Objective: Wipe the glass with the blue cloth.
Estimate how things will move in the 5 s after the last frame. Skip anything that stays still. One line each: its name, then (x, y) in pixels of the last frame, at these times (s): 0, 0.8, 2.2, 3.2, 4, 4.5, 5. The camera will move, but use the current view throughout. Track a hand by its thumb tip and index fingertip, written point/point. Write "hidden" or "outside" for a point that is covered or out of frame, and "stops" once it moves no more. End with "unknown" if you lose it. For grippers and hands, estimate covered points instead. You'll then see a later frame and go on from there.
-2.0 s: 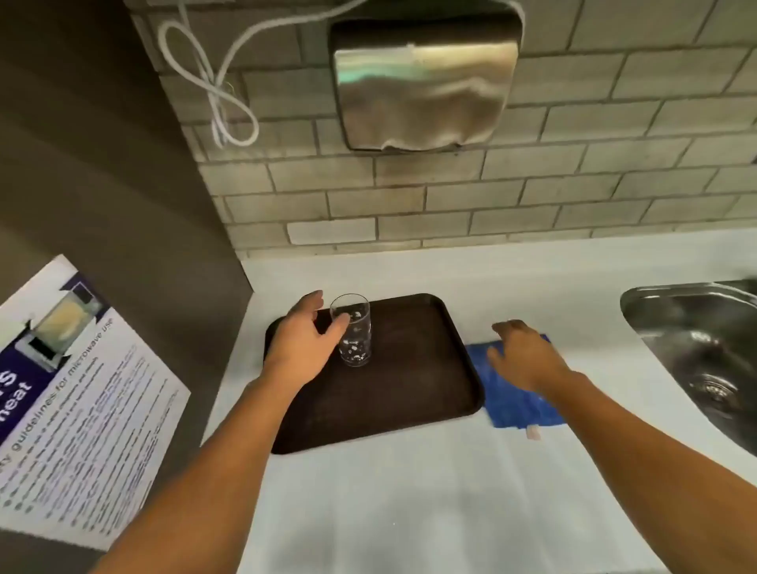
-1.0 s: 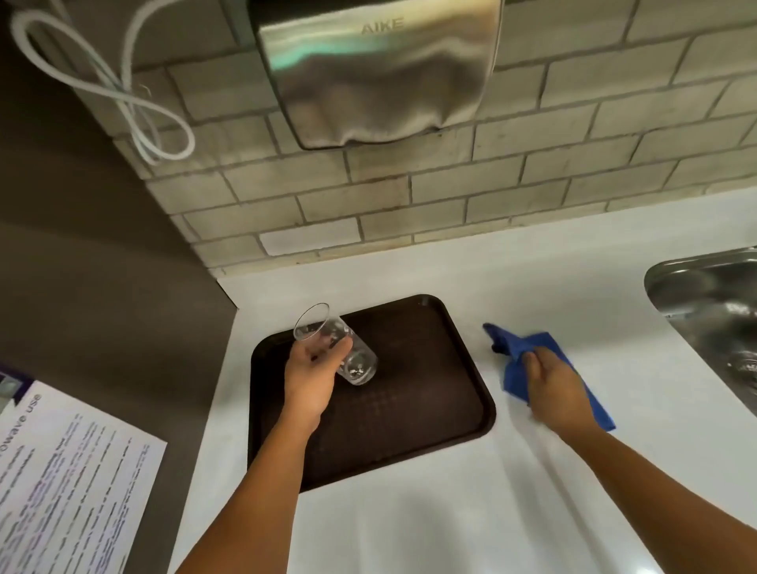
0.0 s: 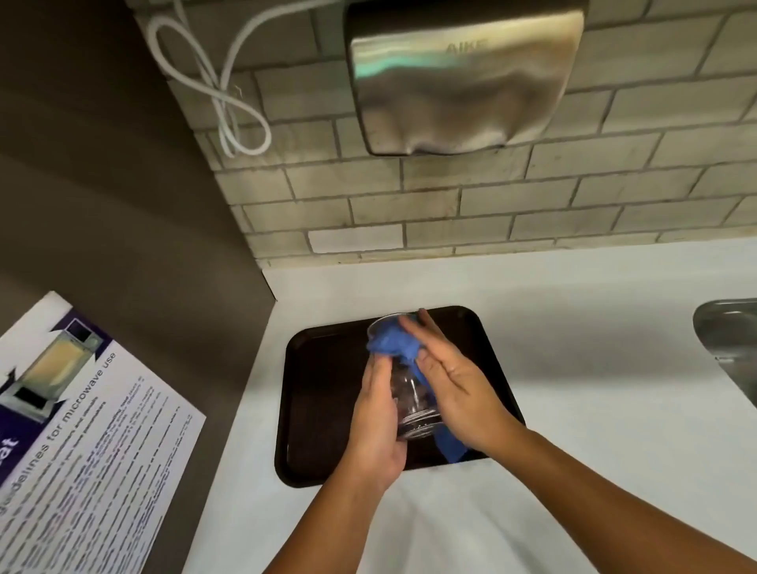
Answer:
clear drinking glass: (406, 379) (394, 357) (389, 356) (388, 343) (395, 355) (383, 333) (387, 361)
blue cloth: (408, 355) (413, 360) (419, 377) (430, 386) (421, 349) (391, 364) (414, 364)
left hand: (392, 353)/(406, 343) (383, 328)/(384, 311) (369, 328)/(370, 313) (357, 320)/(396, 321) (372, 328)/(408, 334) (429, 340)/(448, 346) (372, 335)/(415, 343)
right hand: (421, 351)/(403, 315) (421, 348)/(408, 317) (410, 336)/(390, 318) (429, 341)/(405, 322) (427, 347)/(404, 319) (415, 384)/(391, 359) (425, 376)/(400, 346)

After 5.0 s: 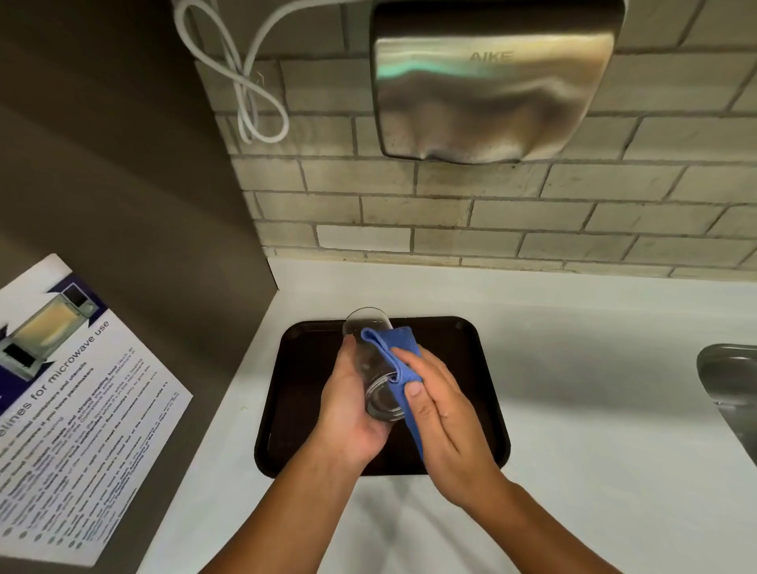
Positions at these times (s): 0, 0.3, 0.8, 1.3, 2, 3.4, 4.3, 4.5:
clear drinking glass: (376, 363) (370, 357) (384, 358) (395, 368) (385, 357) (386, 334) (394, 343) (397, 342)
blue cloth: (400, 369) (410, 388) (410, 371) (426, 388) (417, 371) (423, 372) (431, 377) (434, 376)
left hand: (364, 336)/(407, 349) (352, 324)/(394, 339) (369, 328)/(395, 334) (385, 336)/(390, 324) (394, 329)/(380, 336) (382, 304)/(404, 320) (404, 314)/(383, 322) (412, 324)/(393, 321)
right hand: (411, 383)/(390, 350) (413, 367)/(394, 338) (411, 342)/(395, 313) (422, 340)/(400, 333) (418, 345)/(397, 323) (427, 346)/(405, 321) (434, 344)/(410, 323) (435, 340)/(410, 323)

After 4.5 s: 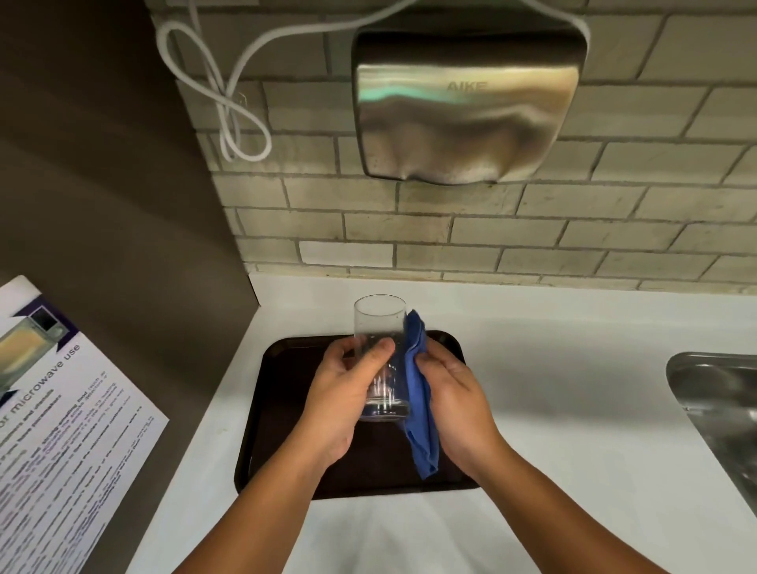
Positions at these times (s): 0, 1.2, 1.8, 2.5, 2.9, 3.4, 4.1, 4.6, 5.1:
clear drinking glass: (382, 359) (387, 352) (389, 350) (389, 352) (388, 354) (387, 349) (376, 359) (357, 350) (357, 347)
blue cloth: (419, 393) (416, 377) (418, 363) (418, 385) (419, 381) (414, 377) (390, 334) (379, 351) (386, 343)
left hand: (397, 341)/(377, 338) (375, 332)/(366, 329) (403, 323)/(400, 329) (404, 334)/(381, 323) (398, 332)/(380, 321) (388, 325)/(374, 317) (371, 321)/(401, 333) (346, 325)/(395, 340) (352, 316)/(391, 325)
right hand: (420, 356)/(394, 340) (417, 352)/(398, 334) (422, 338)/(406, 312) (422, 339)/(396, 336) (424, 342)/(400, 330) (416, 341)/(393, 334) (402, 352)/(378, 316) (394, 373)/(374, 332) (404, 363)/(389, 321)

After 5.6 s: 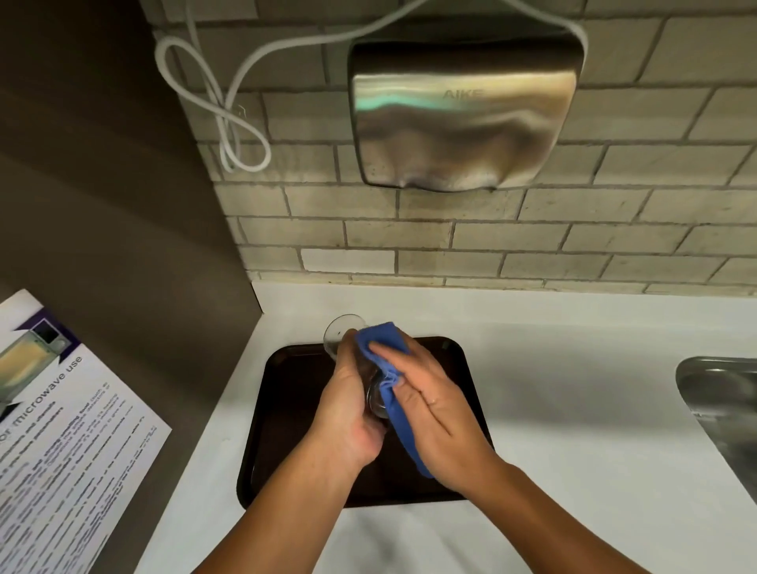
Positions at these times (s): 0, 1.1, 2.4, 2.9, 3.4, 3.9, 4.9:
clear drinking glass: (365, 367) (408, 363) (378, 379) (388, 369) (389, 358) (390, 366) (393, 357)
blue cloth: (392, 381) (412, 430) (390, 377) (418, 381) (417, 389) (419, 388) (421, 369)
left hand: (357, 328)/(396, 341) (433, 395)/(396, 336) (378, 344)/(397, 344) (395, 345)/(391, 353) (378, 330)/(397, 339) (418, 367)/(393, 350) (415, 361)/(400, 342)
right hand: (399, 372)/(373, 339) (420, 366)/(390, 359) (395, 370)/(388, 323) (418, 349)/(409, 318) (416, 342)/(400, 323) (420, 351)/(411, 320) (425, 341)/(423, 297)

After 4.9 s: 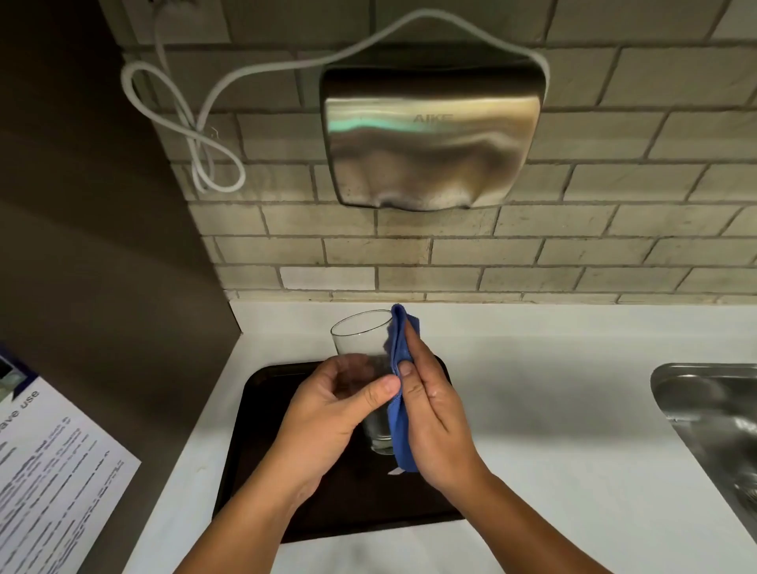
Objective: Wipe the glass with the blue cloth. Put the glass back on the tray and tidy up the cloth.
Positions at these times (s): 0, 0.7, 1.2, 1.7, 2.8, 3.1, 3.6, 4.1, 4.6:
clear drinking glass: (371, 379) (384, 361) (382, 372) (374, 359) (336, 404) stops
blue cloth: (400, 391) (410, 382) (408, 387) (413, 410) (428, 427) (421, 425) (430, 435) (505, 466) (531, 468)
left hand: (393, 383)/(379, 362) (392, 370)/(371, 339) (388, 375)/(382, 347) (393, 380)/(372, 339) (354, 424)/(330, 389) (358, 431)/(321, 395) (400, 411)/(420, 401) (458, 418)/(475, 422) (512, 442)/(493, 429)
right hand: (403, 361)/(401, 317) (410, 344)/(414, 302) (424, 337)/(392, 329) (416, 347)/(386, 356) (441, 382)/(420, 379) (425, 395)/(418, 381) (435, 392)/(431, 384) (553, 418)/(553, 419) (561, 433)/(572, 418)

